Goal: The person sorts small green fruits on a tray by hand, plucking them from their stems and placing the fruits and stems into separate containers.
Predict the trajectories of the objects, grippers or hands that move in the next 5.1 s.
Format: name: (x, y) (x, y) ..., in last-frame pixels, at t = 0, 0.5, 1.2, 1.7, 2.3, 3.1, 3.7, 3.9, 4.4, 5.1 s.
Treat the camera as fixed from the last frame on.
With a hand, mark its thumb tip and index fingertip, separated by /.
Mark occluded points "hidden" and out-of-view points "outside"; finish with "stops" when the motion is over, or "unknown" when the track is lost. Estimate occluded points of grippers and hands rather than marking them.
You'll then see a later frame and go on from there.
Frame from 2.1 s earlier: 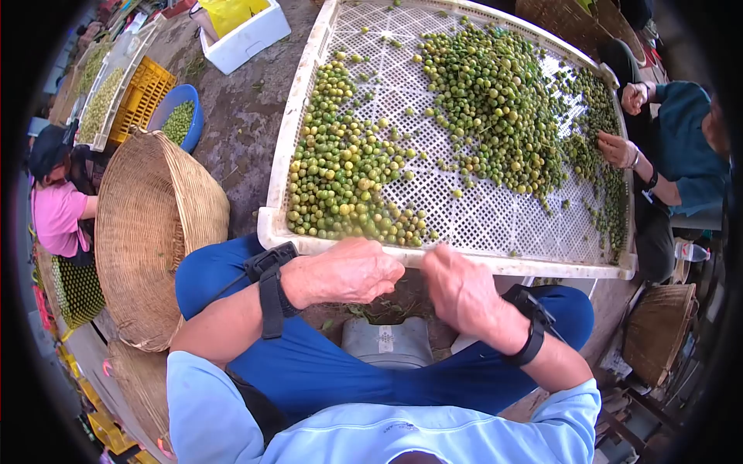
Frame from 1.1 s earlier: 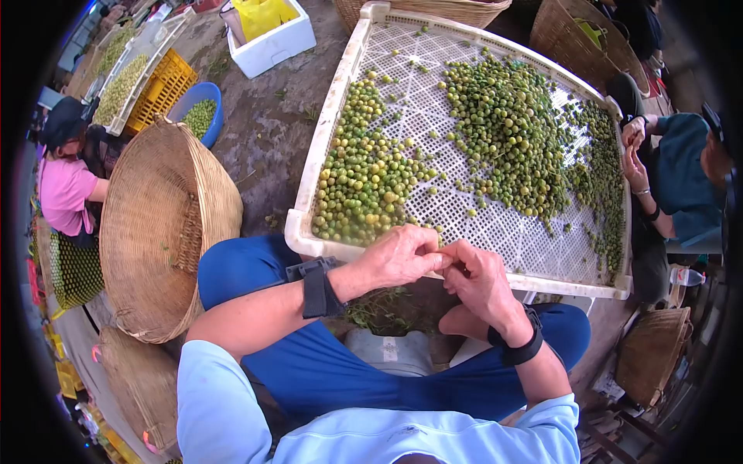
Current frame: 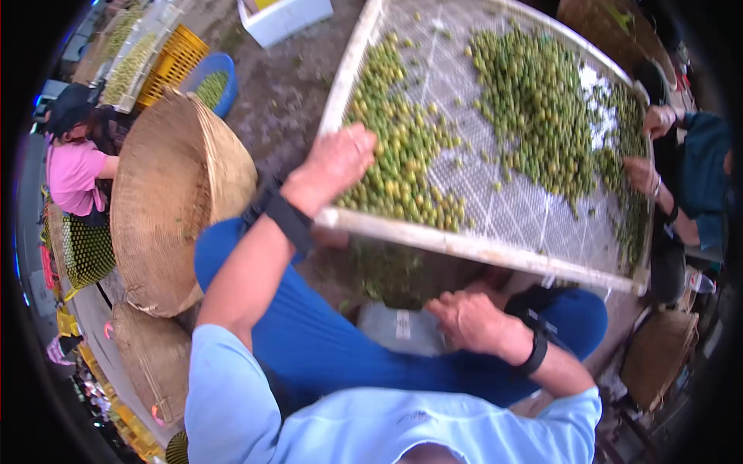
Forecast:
left hand: (364, 157)/(362, 150) (365, 157)/(364, 148) (293, 126)/(289, 128) (365, 263)/(365, 258) (386, 305)/(379, 294) (390, 242)/(392, 232) (377, 129)/(382, 125) (395, 129)/(397, 120) (439, 192)/(457, 162) (473, 167)/(475, 157)
right hand: (444, 324)/(438, 311) (412, 249)/(412, 249) (387, 223)/(388, 220) (389, 267)/(387, 262) (421, 197)/(406, 169) (402, 140)/(399, 134) (417, 146)/(417, 154) (423, 152)/(427, 149) (523, 169)/(525, 139) (549, 188)/(548, 174)

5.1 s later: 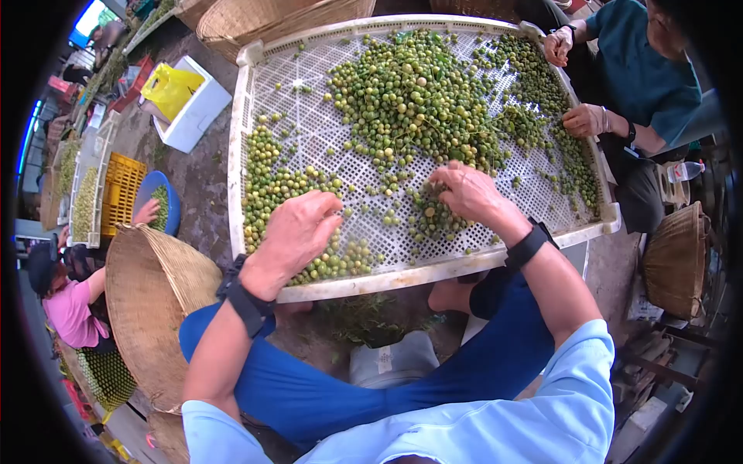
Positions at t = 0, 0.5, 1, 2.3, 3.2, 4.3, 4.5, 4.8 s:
sprig of small green fruits: hidden hidden (423, 151) (442, 196) (435, 200) (444, 219) (435, 211) (408, 193)
left hand: (335, 218)/(335, 208) (389, 176)/(385, 164) (395, 174)/(395, 164) (438, 183)/(436, 186) (417, 175)/(426, 177) (434, 211)/(443, 204) (425, 206)/(432, 198) (390, 186)/(395, 178)
right hand: (445, 188)/(440, 175) (424, 153)/(411, 136) (426, 160)/(427, 160) (446, 179)/(447, 198) (454, 195)/(456, 198) (454, 204)/(462, 206) (449, 206)/(459, 207) (452, 197)/(463, 196)

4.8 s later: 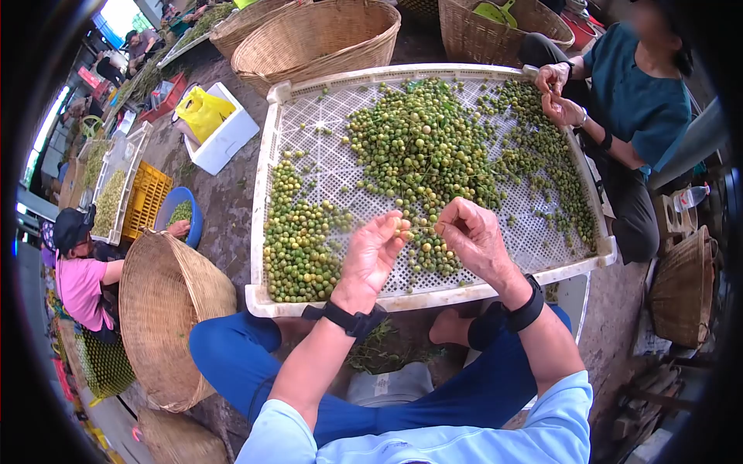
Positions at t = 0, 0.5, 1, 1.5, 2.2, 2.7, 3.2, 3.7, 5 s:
sprig of small green fruits: (405, 226) (421, 229) hidden hidden hidden hidden hidden hidden hidden
sprig of small green fruits: hidden hidden hidden hidden (395, 254) (387, 279) hidden hidden hidden
left hand: (390, 220)/(396, 213) (404, 229)/(406, 227) (311, 253)/(305, 239) (388, 242)/(383, 238) (393, 243)/(394, 250) (384, 272)/(383, 278) (385, 364)/(391, 347) (383, 271)/(383, 270) (433, 303)/(432, 299)
right hand: (439, 230)/(449, 229) (438, 226)/(446, 229) (415, 359)/(396, 330) (448, 241)/(454, 237) (391, 259)/(399, 266) (390, 280)/(396, 295) (403, 259)/(402, 251) (403, 244)/(400, 244) (443, 254)/(440, 242)

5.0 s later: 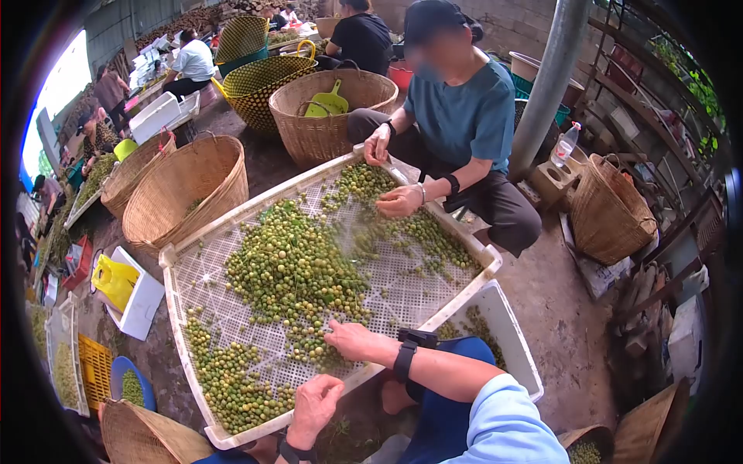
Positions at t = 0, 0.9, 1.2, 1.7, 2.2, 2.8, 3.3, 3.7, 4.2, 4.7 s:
left hand: (340, 388)/(339, 386) (319, 353)/(316, 353) (319, 358)/(314, 357) (314, 370)/(314, 363) (306, 363)/(308, 349) (318, 345)/(323, 344) (313, 337)/(317, 336) (323, 338)/(333, 347) (324, 334)/(325, 348) (323, 346)/(318, 341)
right hand: (339, 346)/(331, 338) (322, 349)/(308, 338) (324, 346)/(310, 336) (328, 375)/(302, 355) (356, 297)/(349, 283) (339, 317)/(340, 312) (321, 340)/(330, 344) (338, 324)/(343, 324) (327, 323)/(334, 330) (357, 282)/(355, 282)

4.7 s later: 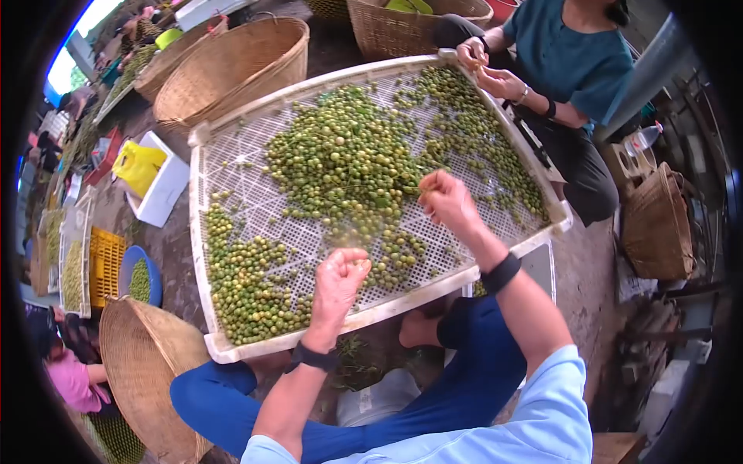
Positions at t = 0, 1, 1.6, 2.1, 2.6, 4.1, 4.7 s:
sprig of small green fruits: (420, 195) (376, 238) (364, 277) (364, 257) (374, 252) hidden hidden
left hand: (369, 261)/(363, 254) (348, 245)/(358, 246) (349, 256)/(363, 261) (360, 251)/(360, 257) (362, 248)/(367, 252) (351, 372)/(334, 348) (329, 307)/(329, 301)
right hand: (427, 193)/(423, 193) (378, 251)/(397, 257) (369, 281)/(388, 286) (364, 265)/(376, 272) (375, 252)/(382, 263) (370, 290)/(369, 282) (351, 216)/(356, 207)

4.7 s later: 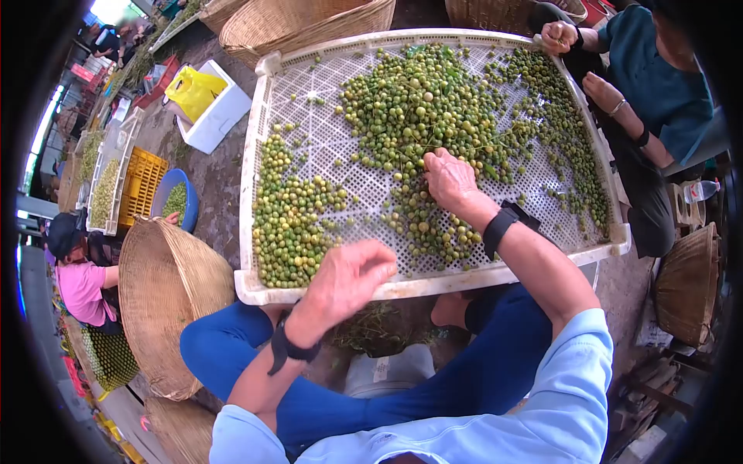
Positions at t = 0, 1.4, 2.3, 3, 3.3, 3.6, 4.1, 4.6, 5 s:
sprig of small green fruits: (425, 166) (433, 187) (434, 215) (450, 211) (456, 203) (451, 205) (446, 207) (436, 210) (437, 213)
left hand: (390, 270)/(391, 263) (434, 191)/(425, 177) (436, 215)/(440, 219) (425, 204)/(436, 202) (434, 211)/(441, 208) (440, 201)/(444, 213) (439, 202)/(442, 201) (417, 200)/(424, 205) (424, 203)/(435, 199)
right hand: (425, 177)/(432, 169) (448, 199)/(451, 197) (451, 227)/(455, 231) (467, 215)/(472, 219) (467, 189)/(468, 196) (459, 195)/(460, 199) (456, 198)/(458, 206) (444, 205)/(447, 212) (449, 205)/(452, 214)

